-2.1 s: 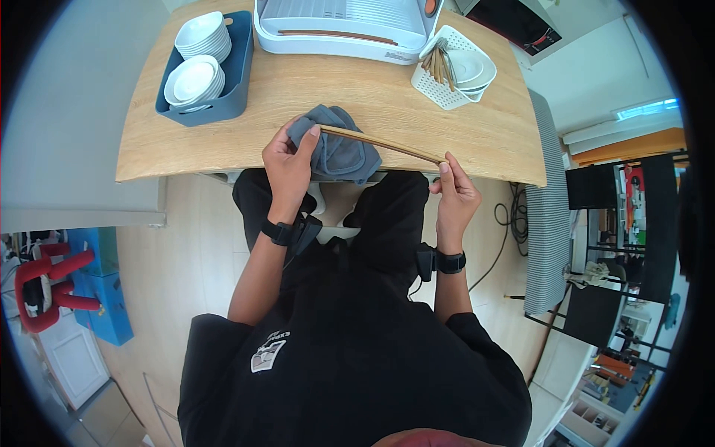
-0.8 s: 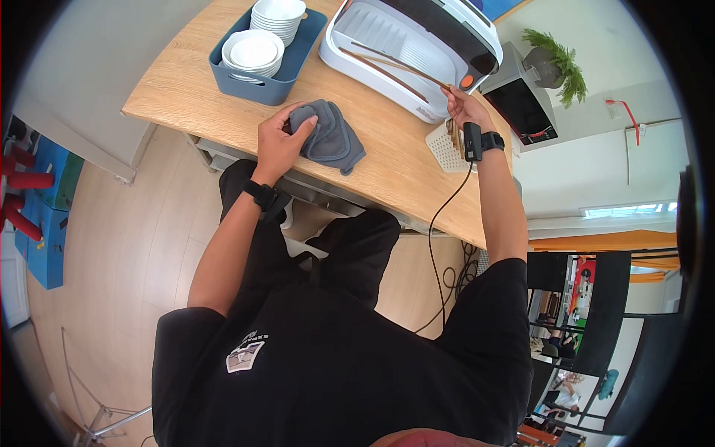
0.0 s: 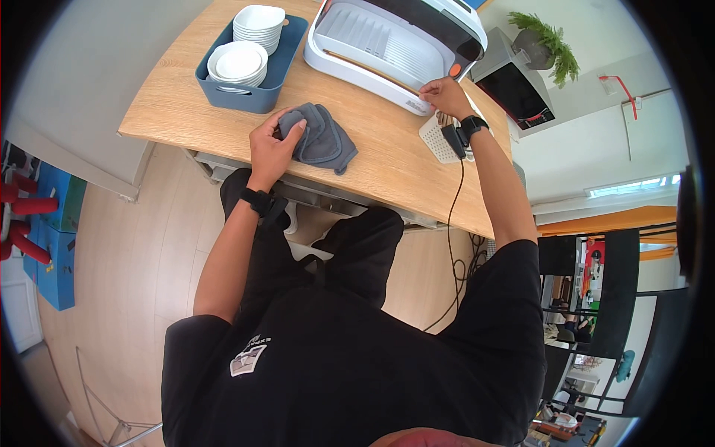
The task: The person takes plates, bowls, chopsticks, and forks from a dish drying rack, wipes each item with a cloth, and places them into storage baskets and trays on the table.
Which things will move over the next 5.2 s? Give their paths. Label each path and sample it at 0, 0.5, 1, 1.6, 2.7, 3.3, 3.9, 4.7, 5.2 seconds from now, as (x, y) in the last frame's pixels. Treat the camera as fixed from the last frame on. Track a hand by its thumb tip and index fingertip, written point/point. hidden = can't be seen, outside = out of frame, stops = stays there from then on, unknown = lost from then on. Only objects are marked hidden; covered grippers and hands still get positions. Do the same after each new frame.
gray cloth: (320, 137) (321, 137) (321, 138) (322, 138) (321, 138) (358, 180) (360, 181) (367, 183) (328, 154)
pair of wooden chopsticks: hidden hidden hidden (455, 129) (486, 157) (359, 164) (368, 168) (339, 158) (347, 183)
left hand: (303, 122)/(298, 109) (304, 123)/(297, 110) (303, 123)/(298, 110) (303, 124)/(298, 110) (303, 122)/(297, 109) (336, 160)/(340, 151) (339, 159)/(347, 157) (351, 173)/(354, 171) (300, 133)/(307, 128)
right hand: (421, 96)/(422, 93) (456, 107)/(459, 102) (454, 152)/(457, 138) (460, 151)/(462, 143) (537, 201)/(536, 192) (410, 201)/(407, 194) (396, 212)/(402, 203) (371, 214)/(375, 204) (394, 223)/(397, 214)

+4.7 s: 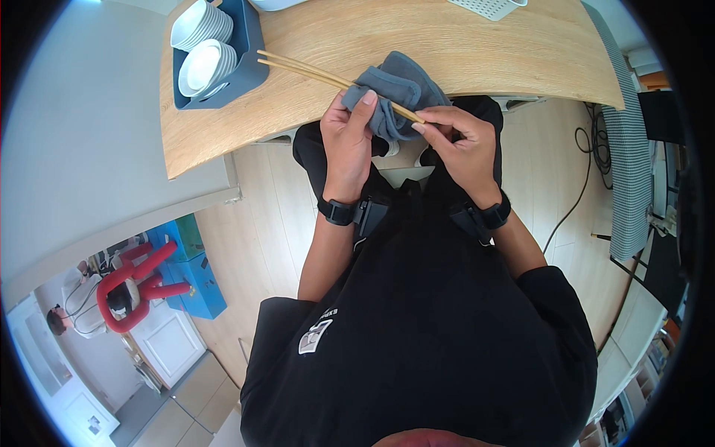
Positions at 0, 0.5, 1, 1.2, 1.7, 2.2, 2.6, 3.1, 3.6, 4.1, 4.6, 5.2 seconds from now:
gray cloth: (395, 93) (332, 85) (334, 85) (338, 85) (399, 102) (390, 104) (408, 108) (414, 107) (380, 100) (363, 91) (379, 92) (385, 96)
pair of wooden chopsticks: (343, 84) (382, 100) (379, 102) (379, 101) (349, 69) (340, 74) (352, 71) (354, 69) (361, 91) (377, 92) (358, 88) (358, 88)
left hand: (367, 93)/(372, 87) (284, 88)/(291, 76) (285, 88)/(293, 77) (288, 86)/(297, 76) (377, 100)/(378, 88) (365, 95)/(368, 87) (389, 102)/(392, 98) (403, 107)/(401, 103) (350, 90)/(354, 83) (309, 93)/(324, 76) (345, 93)/(354, 73) (354, 91)/(362, 81)
right hand: (421, 126)/(419, 112) (462, 123)/(462, 110) (459, 126)/(455, 114) (456, 126)/(451, 114) (416, 139)/(413, 129) (419, 145)/(416, 121) (423, 136)/(421, 116) (424, 134)/(428, 115) (442, 141)/(442, 123) (462, 136)/(460, 118) (443, 132)/(439, 121) (425, 141)/(425, 119)

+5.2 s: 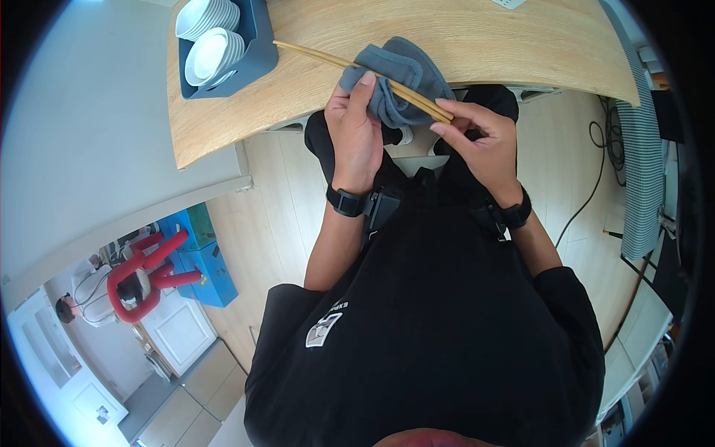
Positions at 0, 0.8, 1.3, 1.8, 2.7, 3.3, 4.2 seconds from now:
gray cloth: (397, 80) (355, 81) (370, 75) (342, 46) (332, 50) (332, 49) hidden
pair of wooden chopsticks: (369, 73) (392, 86) (415, 73) (466, 37) outside outside outside
left hand: (364, 75)/(372, 65) (311, 76)/(315, 67) (331, 66)/(327, 56) (299, 43)/(295, 34) (311, 54)/(294, 45) (311, 53)/(295, 44) unknown
right hand: (438, 127)/(438, 104) (479, 110)/(472, 97) (497, 86)/(495, 81) (542, 86)/(535, 79) unknown

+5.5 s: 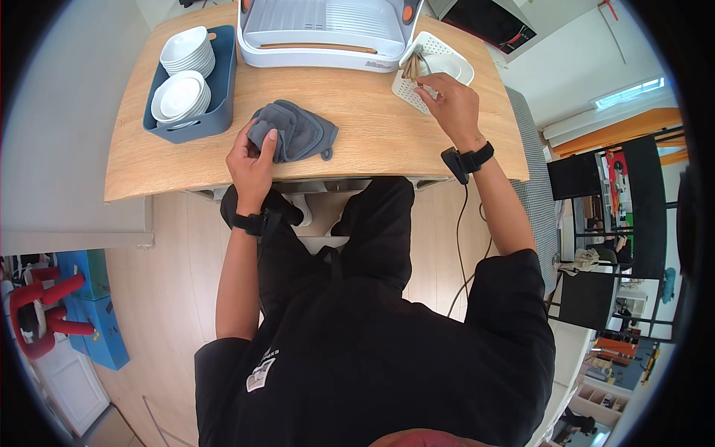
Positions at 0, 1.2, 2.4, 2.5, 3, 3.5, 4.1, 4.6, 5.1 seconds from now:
gray cloth: (293, 131) (294, 130) (333, 161) (336, 162) (346, 162) (354, 164) (326, 141) (304, 128) (305, 129)
pair of wooden chopsticks: (414, 70) (445, 102) (346, 139) (336, 144) (320, 135) (320, 142) (330, 152) (338, 155) (319, 152)
left hand: (273, 131)/(261, 117) (273, 132)/(262, 118) (291, 158)/(302, 147) (296, 160)/(306, 149) (321, 162)/(333, 152) (335, 161)/(345, 152) (296, 130)/(308, 124) (269, 125)/(275, 112) (273, 127)/(278, 114)
right hand: (420, 90)/(421, 83) (470, 138)/(476, 130) (405, 163)/(406, 152) (390, 172)/(393, 160) (363, 191)/(364, 179) (361, 192)/(361, 181) (386, 192)/(389, 182) (398, 187)/(399, 178) (374, 184)/(370, 179)

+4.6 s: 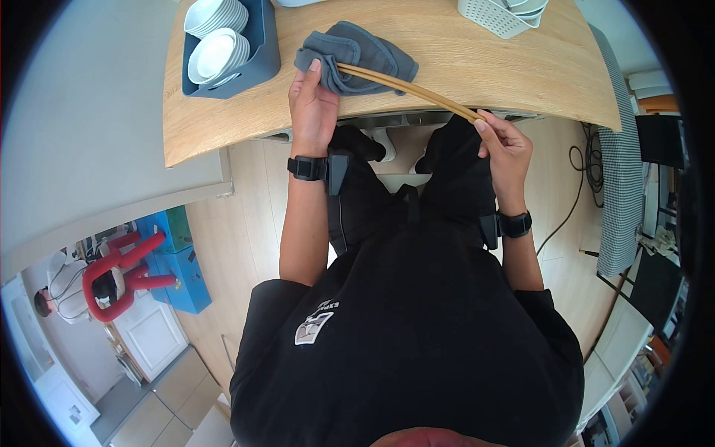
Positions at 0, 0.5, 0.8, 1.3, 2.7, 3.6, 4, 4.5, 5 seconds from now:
gray cloth: (356, 59) (358, 61) (364, 65) (363, 67) (373, 75) stops
pair of wooden chopsticks: (404, 86) (381, 84) (358, 77) (358, 79) (347, 74) (410, 82) (378, 77) (361, 80) (361, 65)
left hand: (314, 62)/(320, 48) (319, 64)/(324, 49) (325, 65)/(329, 53) (320, 63)/(327, 52) (340, 72)/(343, 60) (333, 70)/(336, 57) (340, 71)/(342, 56) stops
right hand: (478, 123)/(479, 112) (449, 119)/(445, 112) (428, 113)/(423, 109) (424, 125)/(427, 107) (414, 116)/(413, 104) (488, 107)/(478, 101) (451, 105)/(440, 105) (425, 124)/(421, 110) (423, 109)/(418, 97)

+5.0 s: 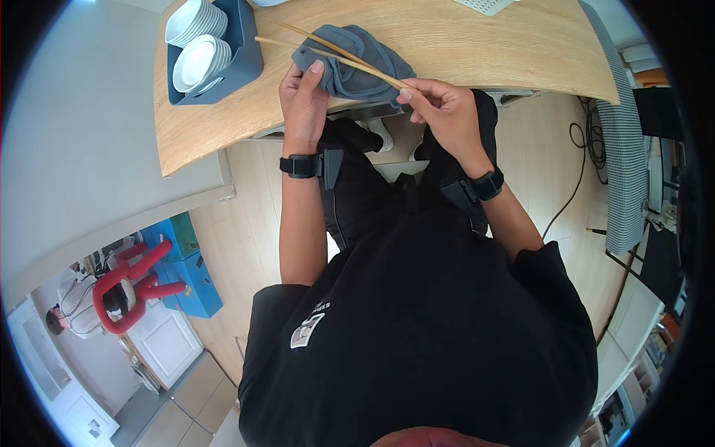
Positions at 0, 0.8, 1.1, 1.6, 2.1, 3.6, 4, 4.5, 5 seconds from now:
pair of wooden chopsticks: (340, 56) (331, 65) (388, 67) (414, 41) outside outside stops
right hand: (407, 93)/(402, 81) (401, 93)/(392, 83) (458, 84)/(449, 75) (508, 54)/(497, 46) outside outside outside outside outside

